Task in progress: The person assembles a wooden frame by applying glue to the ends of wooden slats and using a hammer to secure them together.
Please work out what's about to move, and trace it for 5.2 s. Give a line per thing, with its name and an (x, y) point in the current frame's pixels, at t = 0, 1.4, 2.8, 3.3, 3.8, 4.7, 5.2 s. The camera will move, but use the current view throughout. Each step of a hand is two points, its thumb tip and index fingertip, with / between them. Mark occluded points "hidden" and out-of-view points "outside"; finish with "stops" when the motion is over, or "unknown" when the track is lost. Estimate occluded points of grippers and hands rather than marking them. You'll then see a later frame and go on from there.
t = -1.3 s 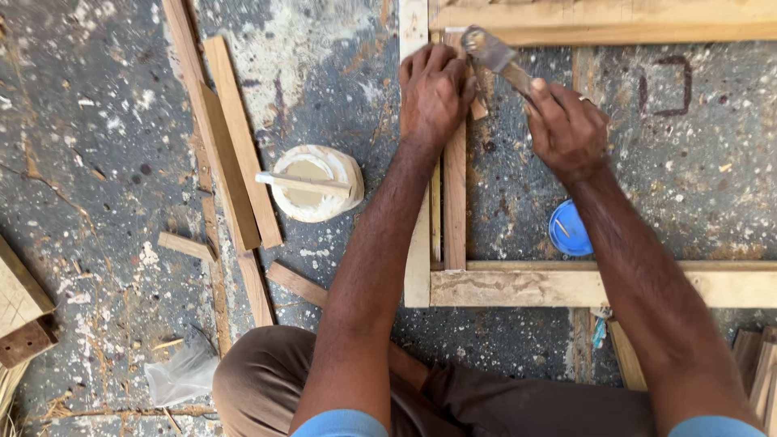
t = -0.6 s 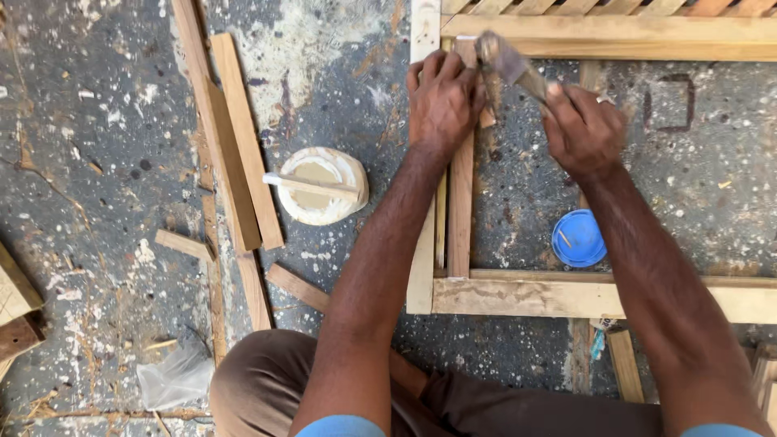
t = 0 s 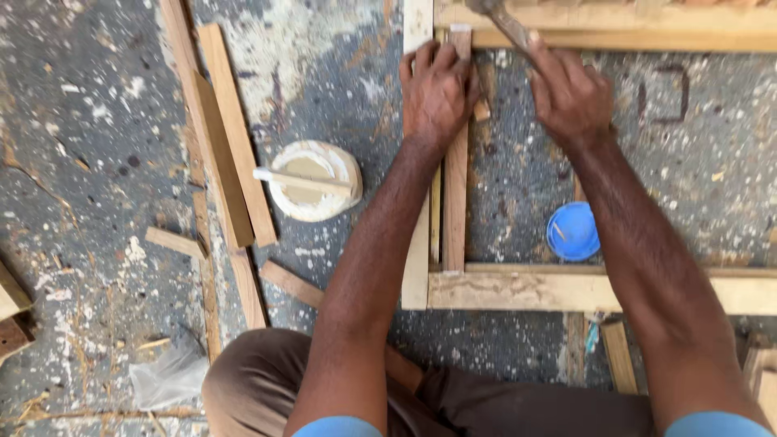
hammer with wooden handle: (520, 36) (516, 40) (511, 48) (513, 53) (553, 272) (511, 268) (496, 255)
left hand: (474, 74)/(466, 61) (470, 74)/(463, 63) (467, 76)/(460, 67) (471, 77)/(463, 66) (487, 84)/(449, 26) (517, 146)/(503, 148) (635, 325)/(638, 326)
right hand: (536, 69)/(539, 42) (526, 68)/(528, 36) (519, 80)/(525, 52) (521, 90)/(531, 48) (549, 293)/(558, 248) (506, 293)/(528, 251) (482, 297)/(503, 258)

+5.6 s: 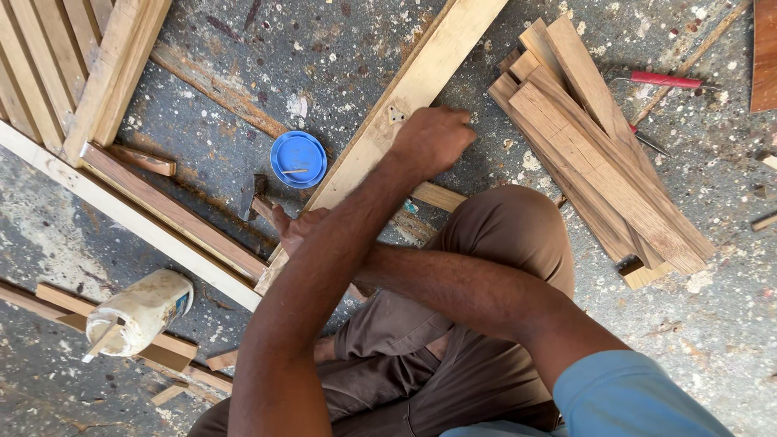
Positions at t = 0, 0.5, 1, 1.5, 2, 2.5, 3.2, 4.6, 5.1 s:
hammer with wooden handle: (272, 212) (267, 213) (263, 211) (261, 212) (264, 214) (264, 209) (311, 215) (306, 203) (295, 203)
left hand: (450, 145)/(455, 143) (455, 158)/(467, 137) (464, 150)/(471, 150) (469, 145)/(470, 146) (470, 141)/(470, 115) (452, 97)/(448, 89) (225, 128)/(226, 133) (105, 136)/(103, 139) (91, 130)/(94, 132)
right hand: (293, 261)/(283, 217) (298, 260)/(287, 218) (297, 259)/(285, 217) (298, 259)/(285, 218) (308, 258)/(293, 218) (305, 250)/(289, 213) (316, 234)/(300, 190) (311, 228)/(304, 180) (304, 231)/(292, 186)

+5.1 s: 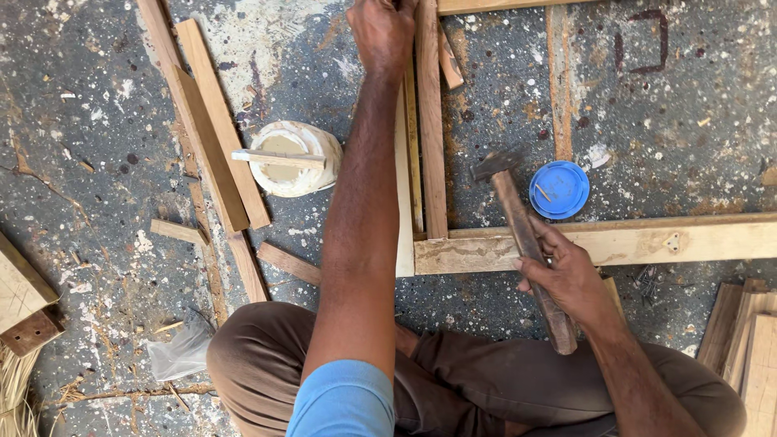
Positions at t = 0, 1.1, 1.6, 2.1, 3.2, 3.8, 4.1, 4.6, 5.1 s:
hammer with wooden handle: (523, 233) (473, 22) (469, 19) (451, 16) (464, 9) (462, 7) (456, 12) (470, 15) (463, 13)
left hand: outside outside outside (437, 44)/(426, 29) (435, 44)/(425, 30) (436, 45)/(424, 32) stops
right hand: (517, 263)/(525, 216) (477, 59)/(482, 14) (476, 53)/(480, 10) (470, 51)/(468, 7) (474, 45)/(472, 9) (475, 46)/(472, 7) (476, 52)/(474, 14) (478, 47)/(477, 14) (471, 46)/(470, 3)

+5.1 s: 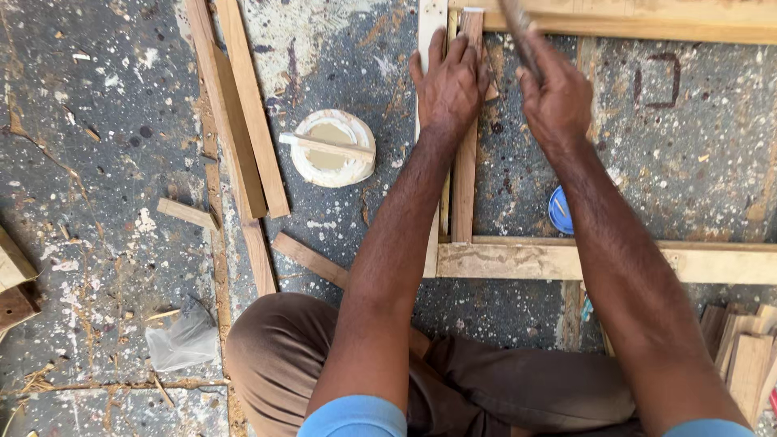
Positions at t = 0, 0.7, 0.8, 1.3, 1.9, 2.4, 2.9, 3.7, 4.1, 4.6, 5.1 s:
hammer with wooden handle: (522, 39) (530, 40) (526, 49) (560, 250) (494, 252) (499, 257) (510, 263) (528, 277) (522, 271) (525, 270) (577, 104)
left hand: (484, 65)/(472, 54) (483, 67)/(471, 59) (486, 69)/(473, 58) (473, 57)/(454, 36) (676, 303)/(666, 297) (674, 311)/(678, 300) (728, 276)/(737, 270) (451, 3)/outside unknown
right hand: (523, 70)/(532, 31) (524, 73)/(535, 40) (525, 78)/(535, 46) (546, 275)/(560, 235) (481, 294)/(502, 256) (487, 288)/(507, 253) (494, 288)/(514, 251) (522, 298)/(531, 259) (519, 295)/(528, 258) (524, 295)/(533, 259) (570, 149)/(594, 109)

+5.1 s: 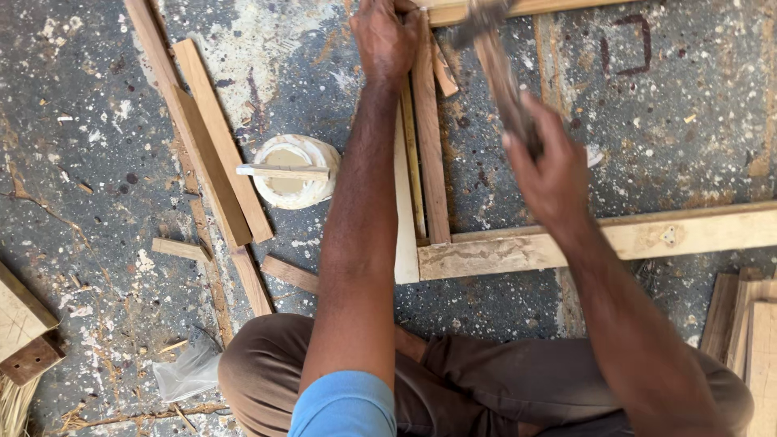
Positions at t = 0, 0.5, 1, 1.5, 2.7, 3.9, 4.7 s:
hammer with wooden handle: (507, 91) (476, 39) (475, 32) (468, 30) (463, 28) (462, 29) (509, 126)
left hand: (409, 8)/(409, 11) (408, 3)/(406, 0) (408, 11)/(409, 10) (433, 57)/(417, 39) (436, 56)/(421, 36) (436, 58)/(420, 41) (433, 61)/(415, 24)
right hand: (509, 136)/(525, 94) (478, 64)/(481, 23) (481, 63)/(486, 22) (474, 55)/(479, 15) (475, 60)/(478, 25) (473, 65)/(473, 28) (514, 173)/(528, 132)

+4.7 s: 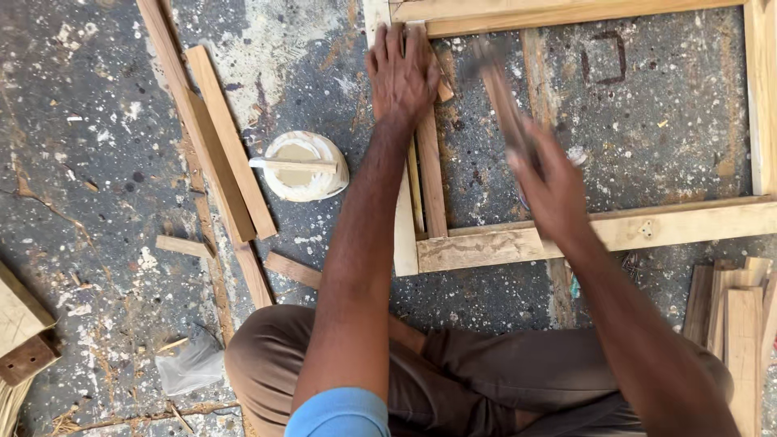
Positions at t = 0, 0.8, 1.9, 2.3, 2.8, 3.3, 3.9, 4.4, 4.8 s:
hammer with wooden handle: (509, 119) (537, 387) (532, 401) stops
small reddish wooden block: (443, 87) (443, 87) (468, 120) (470, 218) stops
left hand: (434, 63)/(417, 30) (420, 193)/(402, 189) (396, 192)/(387, 213) (394, 194)/(391, 224) (400, 195)/(390, 220) (407, 198)/(392, 219) (411, 196)/(393, 211) (417, 208)/(402, 215) (427, 216)/(421, 219)
right hand: (514, 163)/(525, 126) (535, 404)/(533, 361) (482, 142)/(486, 128) (495, 217)/(479, 211) (487, 219)/(473, 210) (490, 220)/(477, 203) (655, 290)/(664, 290) (642, 286)/(651, 292) (657, 278)/(657, 277)

